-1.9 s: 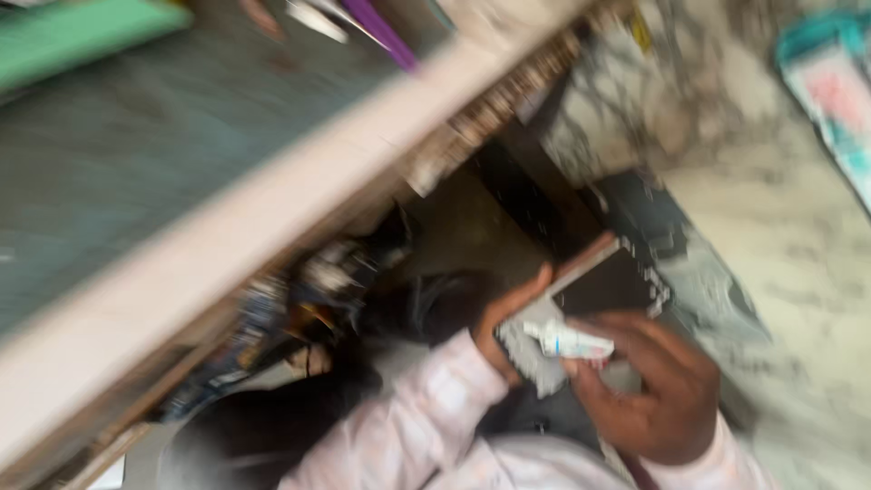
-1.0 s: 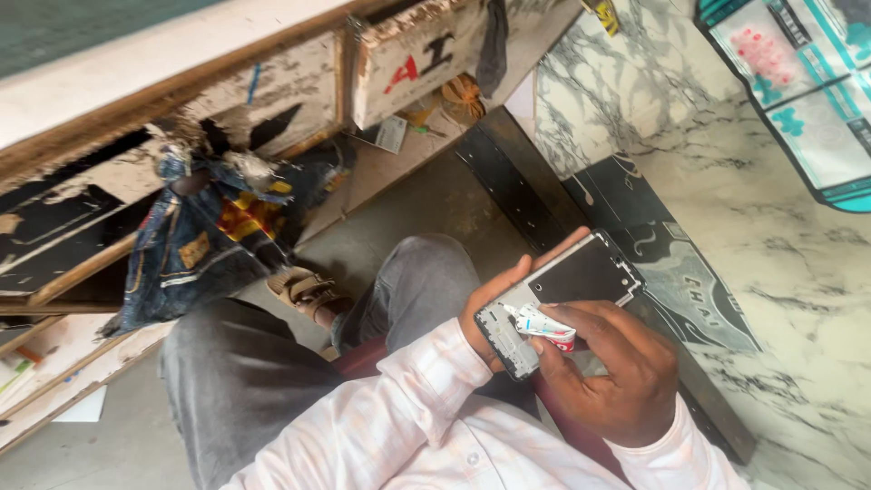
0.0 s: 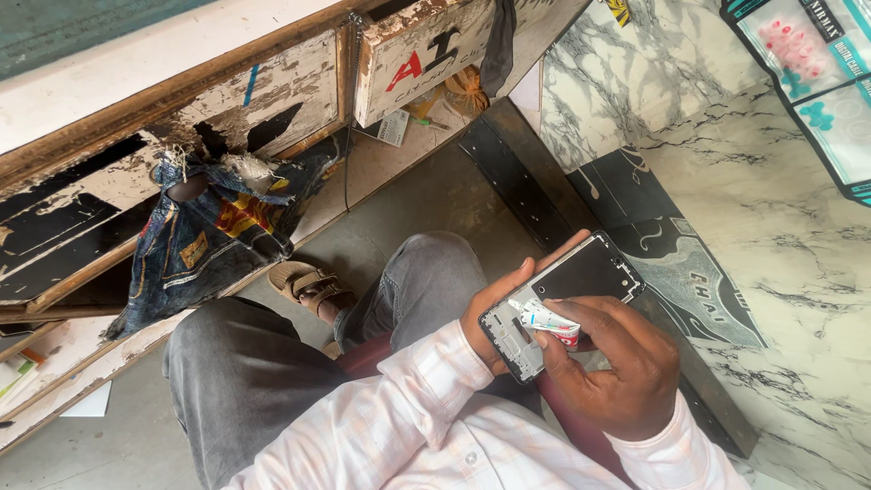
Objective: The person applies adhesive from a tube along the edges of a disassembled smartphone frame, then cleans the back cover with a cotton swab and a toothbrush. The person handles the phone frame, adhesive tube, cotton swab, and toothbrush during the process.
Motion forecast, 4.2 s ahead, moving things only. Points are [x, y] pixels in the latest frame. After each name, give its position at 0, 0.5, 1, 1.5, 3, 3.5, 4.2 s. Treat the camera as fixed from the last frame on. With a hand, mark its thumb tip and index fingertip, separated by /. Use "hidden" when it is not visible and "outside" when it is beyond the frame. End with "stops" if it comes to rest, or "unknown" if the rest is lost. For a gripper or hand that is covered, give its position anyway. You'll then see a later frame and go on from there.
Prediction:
grey and black smartphone frame: [561, 295] [563, 296] [561, 300] [561, 307] [556, 310] stops
white and red adhesive tube: [548, 321] [549, 322] [560, 314] [567, 310] [591, 294] [601, 289] [612, 281]
right hand: [545, 332]/[557, 300] [545, 333]/[556, 301] [556, 327]/[567, 294] [562, 322]/[574, 290] [583, 305]/[598, 276] [592, 298]/[607, 270] [604, 292]/[619, 265]

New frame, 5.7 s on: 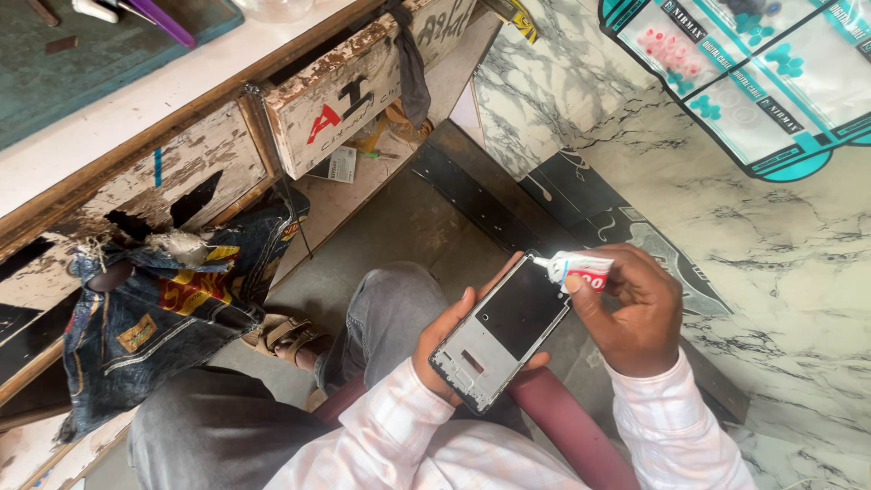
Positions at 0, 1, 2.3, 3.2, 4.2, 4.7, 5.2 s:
white and red adhesive tube: [578, 269] [568, 273] [582, 268] [580, 268] [585, 273] [625, 271] [608, 276]
left hand: [469, 284]/[518, 259] [471, 286]/[520, 262] [472, 288]/[522, 264] [472, 290]/[518, 262] [471, 286]/[514, 260] [456, 288]/[503, 254] [450, 289]/[499, 257]
right hand: [571, 280]/[577, 259] [562, 283]/[569, 259] [575, 274]/[579, 261] [572, 272]/[579, 261] [578, 279]/[587, 271] [624, 278]/[619, 270] [599, 286]/[603, 272]

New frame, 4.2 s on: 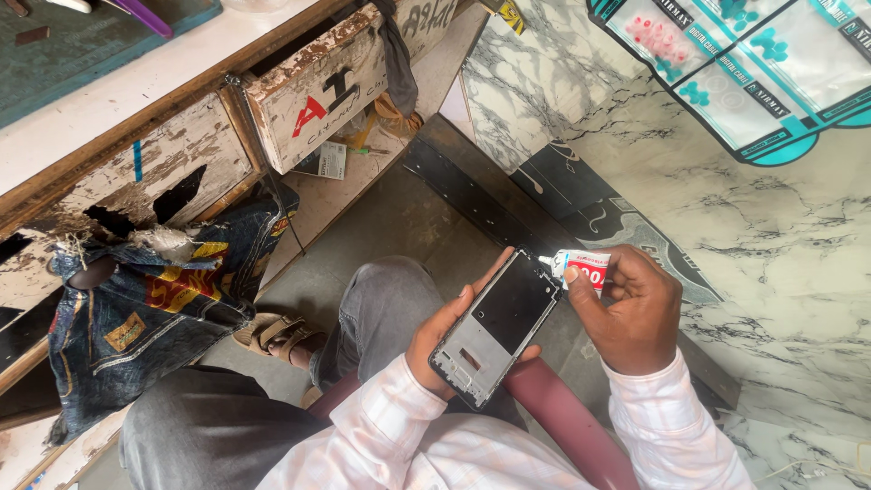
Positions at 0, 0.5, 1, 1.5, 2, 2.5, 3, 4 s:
grey and black smartphone frame: [495, 328] [484, 326] [481, 326] [467, 321] [469, 322] stops
white and red adhesive tube: [580, 267] [619, 265] [603, 269] [604, 263] [588, 282] [584, 282] [588, 282] [595, 280]
left hand: [464, 283]/[508, 256] [450, 285]/[497, 250] [444, 286]/[493, 253] [429, 282]/[477, 244] [434, 284]/[481, 245] stops
right hand: [573, 273]/[581, 265] [618, 271]/[614, 263] [594, 280]/[598, 266] [604, 274]/[602, 261] [578, 292]/[585, 271] [573, 291]/[584, 275] [578, 290]/[587, 280] [588, 286]/[592, 281]

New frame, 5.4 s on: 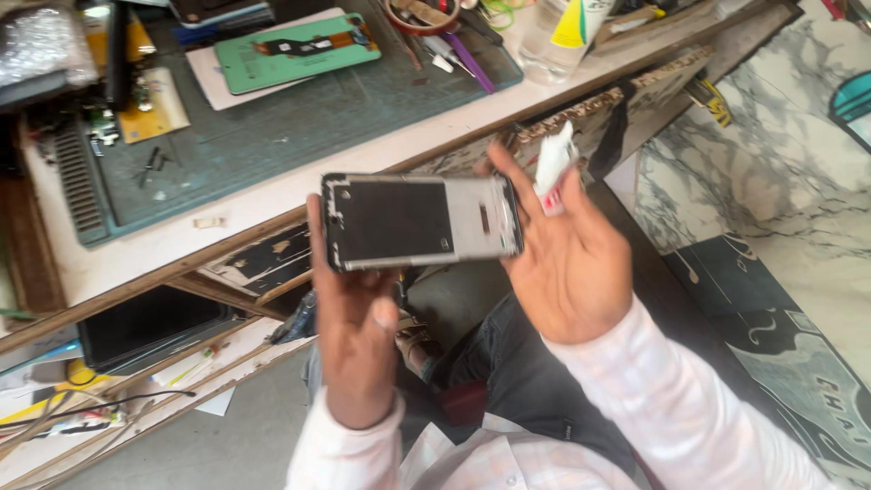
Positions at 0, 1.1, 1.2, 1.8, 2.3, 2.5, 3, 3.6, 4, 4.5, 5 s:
grey and black smartphone frame: [421, 220] [313, 125] stops
white and red adhesive tube: [554, 166] [350, 55] [370, 47] [463, 72] [452, 70] [440, 64] [433, 52] stops
left hand: [396, 302]/[317, 203] [295, 208]/[233, 159] [292, 210]/[232, 161] [301, 216]/[225, 175] [303, 214]/[220, 174] [302, 219]/[220, 175] [301, 237]/[215, 172] outside/[264, 455] outside outside outside
right hand: [581, 171]/[521, 145] [362, 77]/[366, 48] [379, 72]/[384, 40] [481, 88]/[495, 63] [488, 94]/[476, 78] [473, 95]/[464, 74] [449, 103]/[453, 53] [377, 347]/[358, 339] outside outside outside

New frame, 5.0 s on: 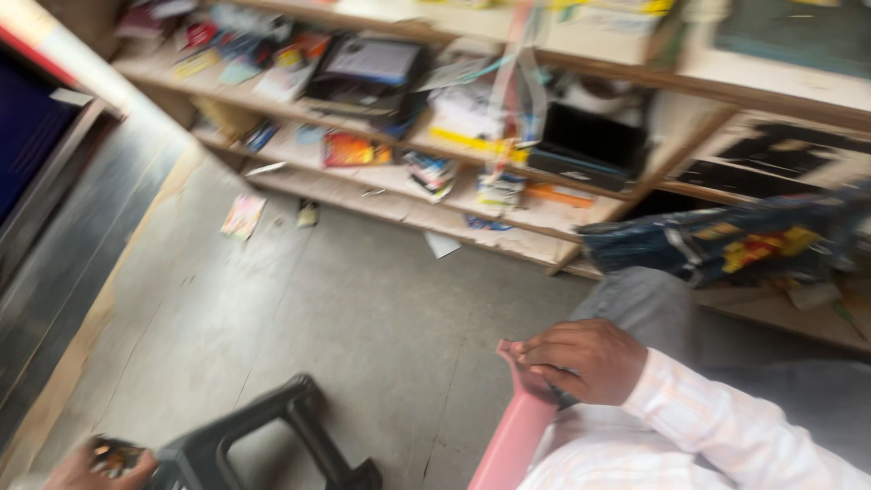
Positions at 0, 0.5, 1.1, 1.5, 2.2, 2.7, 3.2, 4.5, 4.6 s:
glossy black phone panel: [116, 457] [507, 285] [799, 365] outside [869, 434] [863, 432] [854, 431] outside [867, 416]
left hand: [167, 432]/[128, 426] [431, 285]/[469, 219] [750, 400]/[759, 266] [796, 459]/outside [775, 456]/outside [773, 451]/outside [769, 452]/[868, 404] [782, 454]/[856, 405] [792, 450]/[825, 373]
right hand: [540, 373]/[529, 361] [616, 346]/[601, 328] [784, 421]/[771, 419] [858, 471]/[827, 450] [829, 466]/[815, 462] [820, 468]/[811, 461] [806, 464]/[803, 463] [846, 457]/[830, 448] outside

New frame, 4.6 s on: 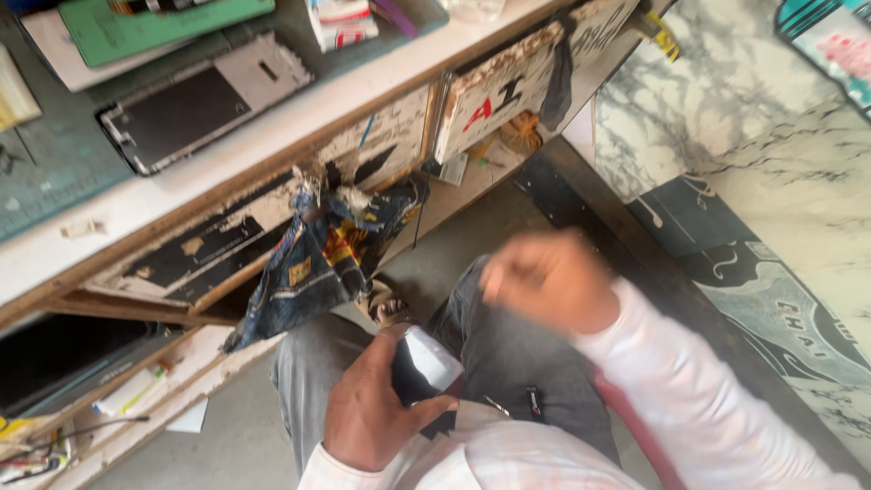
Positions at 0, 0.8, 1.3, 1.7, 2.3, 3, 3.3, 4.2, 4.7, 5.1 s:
glossy black phone panel: [416, 367] [420, 342] [479, 340] [461, 368] [463, 381] [459, 393] [457, 391] [446, 384] [445, 389] [437, 380]
clear spray bottle with white cap: [474, 7] outside [651, 344] [570, 357] [527, 356] [527, 351] [528, 349] [527, 348] [548, 342] [547, 342]
left hand: [445, 402]/[405, 325] [417, 293]/[414, 267] [489, 297]/[501, 271] [483, 330]/[496, 302] [493, 359]/[511, 330] [493, 363]/[513, 336] [489, 360]/[509, 333] [482, 322]/[458, 333] [479, 325]/[455, 333] [448, 316]/[454, 312]
right hand: [503, 279]/[498, 281] outside [665, 288]/[675, 225] [553, 326]/[547, 277] [529, 356]/[511, 318] [533, 359]/[513, 324] [534, 358]/[514, 323] [508, 355]/[499, 317] [518, 347]/[514, 311] [515, 348]/[509, 312]

